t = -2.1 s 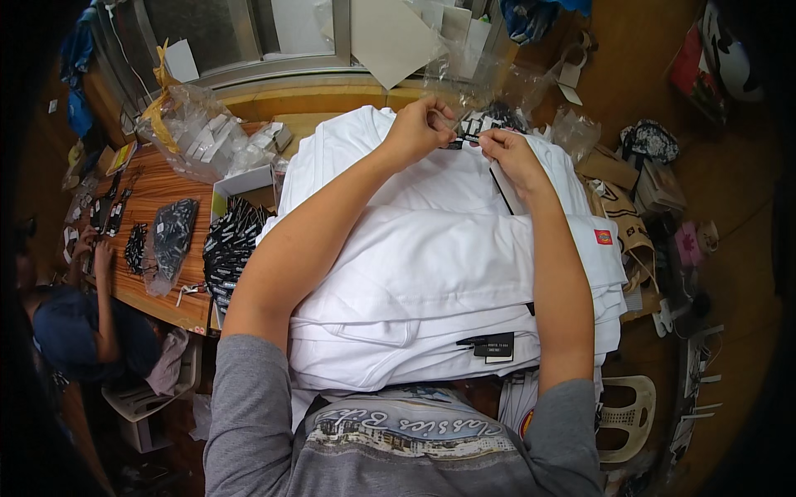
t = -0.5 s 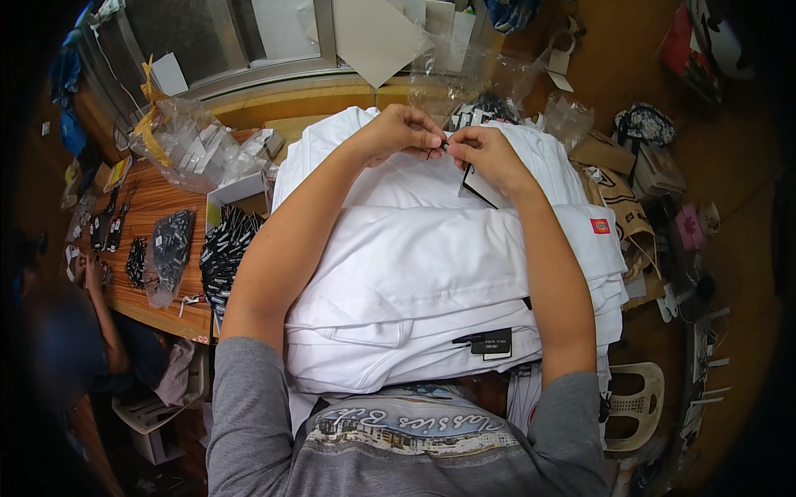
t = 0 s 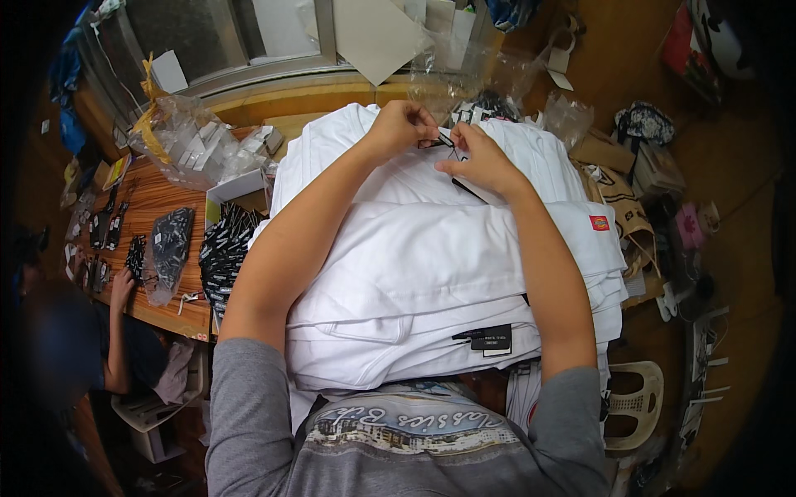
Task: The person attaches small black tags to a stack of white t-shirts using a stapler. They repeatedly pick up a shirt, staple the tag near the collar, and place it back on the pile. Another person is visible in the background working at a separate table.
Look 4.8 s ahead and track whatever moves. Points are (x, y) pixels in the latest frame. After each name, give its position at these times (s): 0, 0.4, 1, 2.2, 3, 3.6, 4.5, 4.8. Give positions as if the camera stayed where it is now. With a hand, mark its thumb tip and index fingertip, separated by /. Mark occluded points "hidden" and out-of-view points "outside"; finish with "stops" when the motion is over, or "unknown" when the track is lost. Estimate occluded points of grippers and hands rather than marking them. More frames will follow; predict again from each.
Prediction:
black hang tag with string: (470, 188) (491, 162) (490, 163) (484, 187) hidden hidden hidden hidden
white sleeveless logo shirt: (413, 181) (422, 176) (396, 168) (405, 176) (479, 231) (492, 247) hidden hidden
bundle of white logo shirts: (420, 271) (420, 271) (420, 271) (420, 271) (420, 271) (463, 266) (417, 183) (390, 209)
left hand: (436, 133)/(432, 131) (435, 121)/(431, 116) (306, 132)/(309, 127) (274, 107)/(274, 105) (399, 195)/(402, 156) (545, 328)/(602, 253) (457, 137)/(457, 89) (445, 144)/(443, 87)
right hand: (452, 152)/(454, 139) (463, 131)/(456, 114) (498, 113)/(477, 70) (562, 139)/(567, 131) (621, 201)/(603, 192) (616, 178)/(570, 192) (641, 213)/(589, 202) (656, 223)/(576, 208)

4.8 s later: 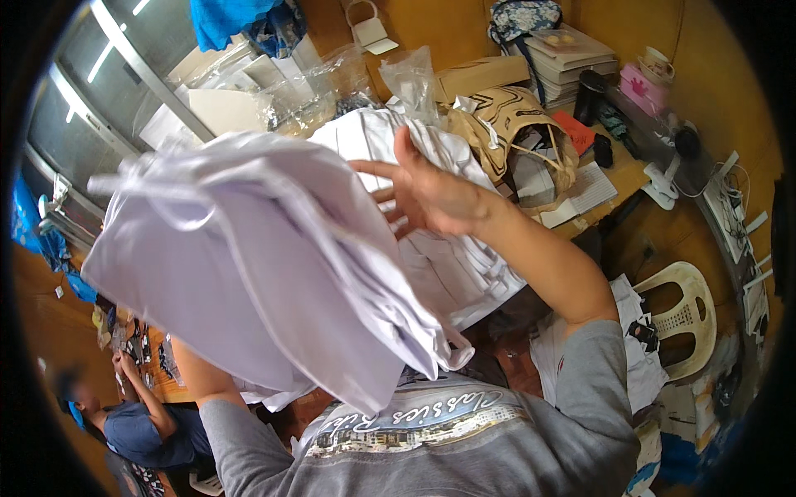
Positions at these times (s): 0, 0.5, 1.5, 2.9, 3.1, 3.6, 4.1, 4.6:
bundle of white logo shirts: (267, 255) (348, 186) (302, 185) (671, 341) (644, 351) (612, 361) (591, 363) (591, 363)
left hand: (212, 211)/(204, 171) (286, 154)/(289, 118) (272, 379)/(229, 374) (670, 277)/(679, 263) (667, 269)/(674, 262) (579, 332)/(594, 333) (414, 408)/(419, 389) (406, 400)/(412, 383)
right hand: (411, 128)/(353, 176) (411, 312)/(413, 253) (102, 346)/(118, 232) unknown

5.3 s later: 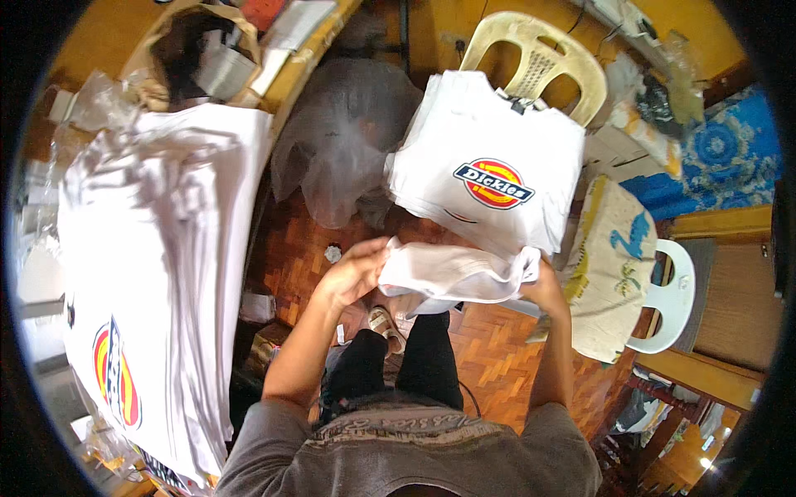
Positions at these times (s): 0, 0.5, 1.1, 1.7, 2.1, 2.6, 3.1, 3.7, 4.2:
white sleeveless logo shirt: (458, 273) (484, 242) (572, 149) (510, 109) (520, 76) (463, 162) stops
left hand: (392, 257)/(405, 250) (439, 341)/(454, 292) (345, 28)/(337, 28) outside outside (395, 214)/(397, 200) (337, 365)/(311, 330) (151, 483)/(148, 478) (125, 456)/(128, 452)
right hand: (512, 287)/(522, 252) (579, 343)/(579, 327) unknown

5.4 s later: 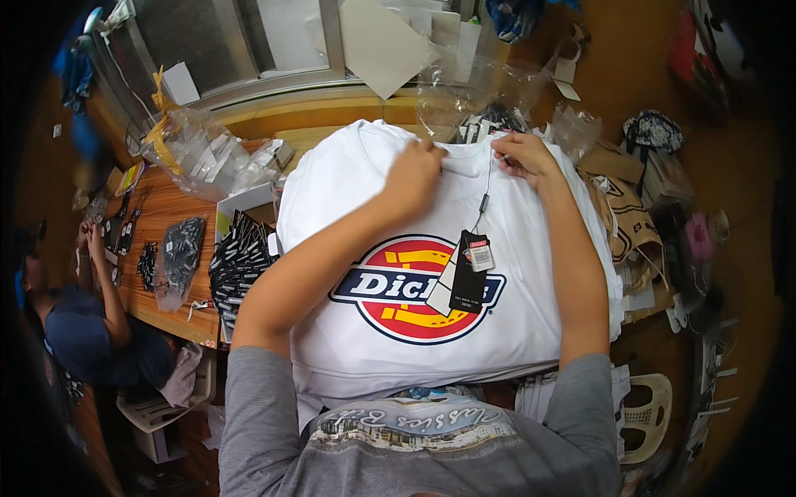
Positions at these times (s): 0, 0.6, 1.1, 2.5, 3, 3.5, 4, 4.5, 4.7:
left hand: (437, 180)/(443, 164) (422, 164)/(419, 159) (422, 166)/(418, 160) (407, 162)/(406, 155) (413, 157)/(415, 154) (399, 144)/(397, 145) (409, 129)/(413, 127) (437, 178)/(447, 169) (437, 179)/(444, 164)
right hand: (492, 144)/(494, 148) (474, 155)/(489, 160) (471, 155)/(470, 155) (432, 161)/(438, 166) (417, 171)/(427, 178) (453, 160)/(450, 155) (447, 192)/(450, 185) (453, 193)/(449, 181) (454, 192)/(451, 181)

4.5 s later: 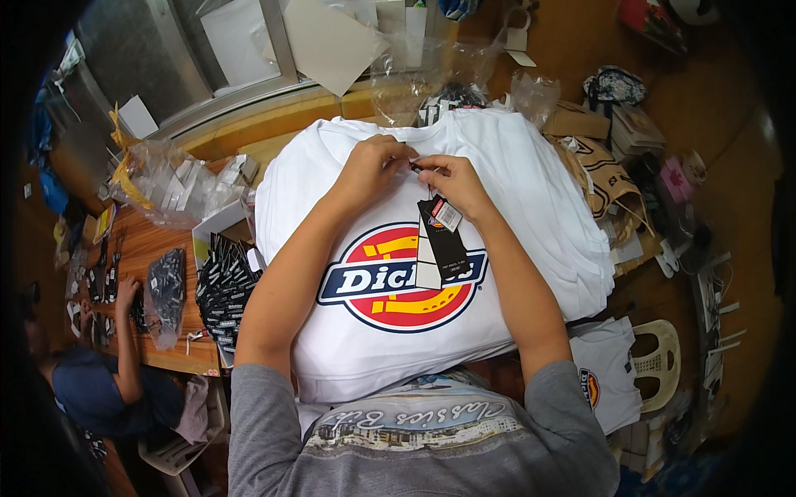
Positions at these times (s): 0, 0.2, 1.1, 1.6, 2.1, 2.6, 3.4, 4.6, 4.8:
white sleeveless logo shirt: (400, 255) (400, 255) (400, 255) (400, 255) (400, 255) (406, 251) (396, 272) (405, 275) (406, 274)
left hand: (403, 164)/(411, 154) (403, 165)/(408, 149) (403, 171)/(409, 153) (402, 173)/(402, 147) (377, 146)/(373, 122) (260, 175)/(259, 161) (216, 283)/(222, 270) (228, 279)/(224, 273) (222, 269)/(219, 264)
right hand: (422, 177)/(416, 165) (423, 175)/(417, 165) (425, 176)/(418, 168) (423, 182)/(416, 175) (454, 148)/(449, 143) (518, 118)/(528, 117) (591, 221)/(588, 210) (298, 338)/(298, 315) (289, 332)/(289, 311)

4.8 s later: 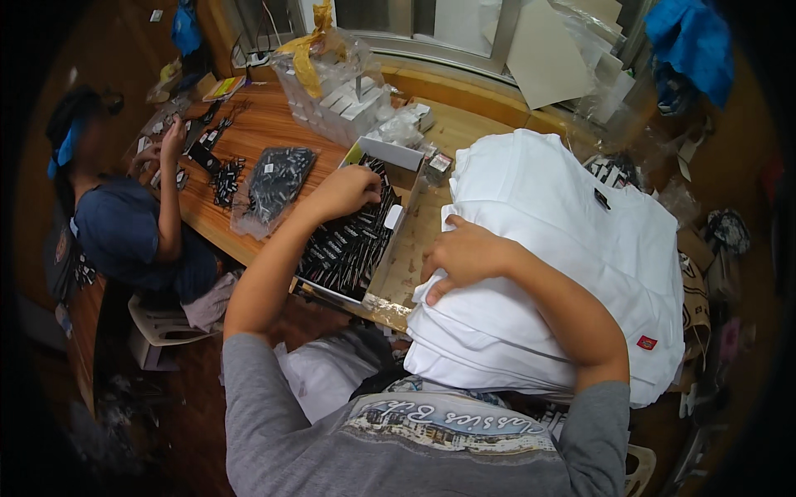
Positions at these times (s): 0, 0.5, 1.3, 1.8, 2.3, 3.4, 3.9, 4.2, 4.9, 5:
black hang tag with string: hidden (398, 205) (663, 291) (656, 282) (652, 281) (648, 278) stops
white sleeveless logo shirt: (575, 222) (575, 222) (584, 233) (583, 240) (578, 232) (570, 227) stops
left hand: (376, 198)/(374, 192) (383, 134)/(385, 132) (585, 204)/(589, 193) (583, 202)/(583, 196) (584, 190)/(583, 187) (577, 183)/(575, 184) (585, 191)/(585, 185) (583, 190)/(584, 185) (587, 190)/(589, 180) (591, 191)/(591, 180)
right hand: (431, 297)/(432, 276) (403, 146)/(397, 141) (624, 240)/(619, 235) (613, 243)/(613, 240) (617, 196)/(616, 196) (592, 200)/(589, 210) (598, 194)/(596, 196) (590, 199)/(588, 200) stops

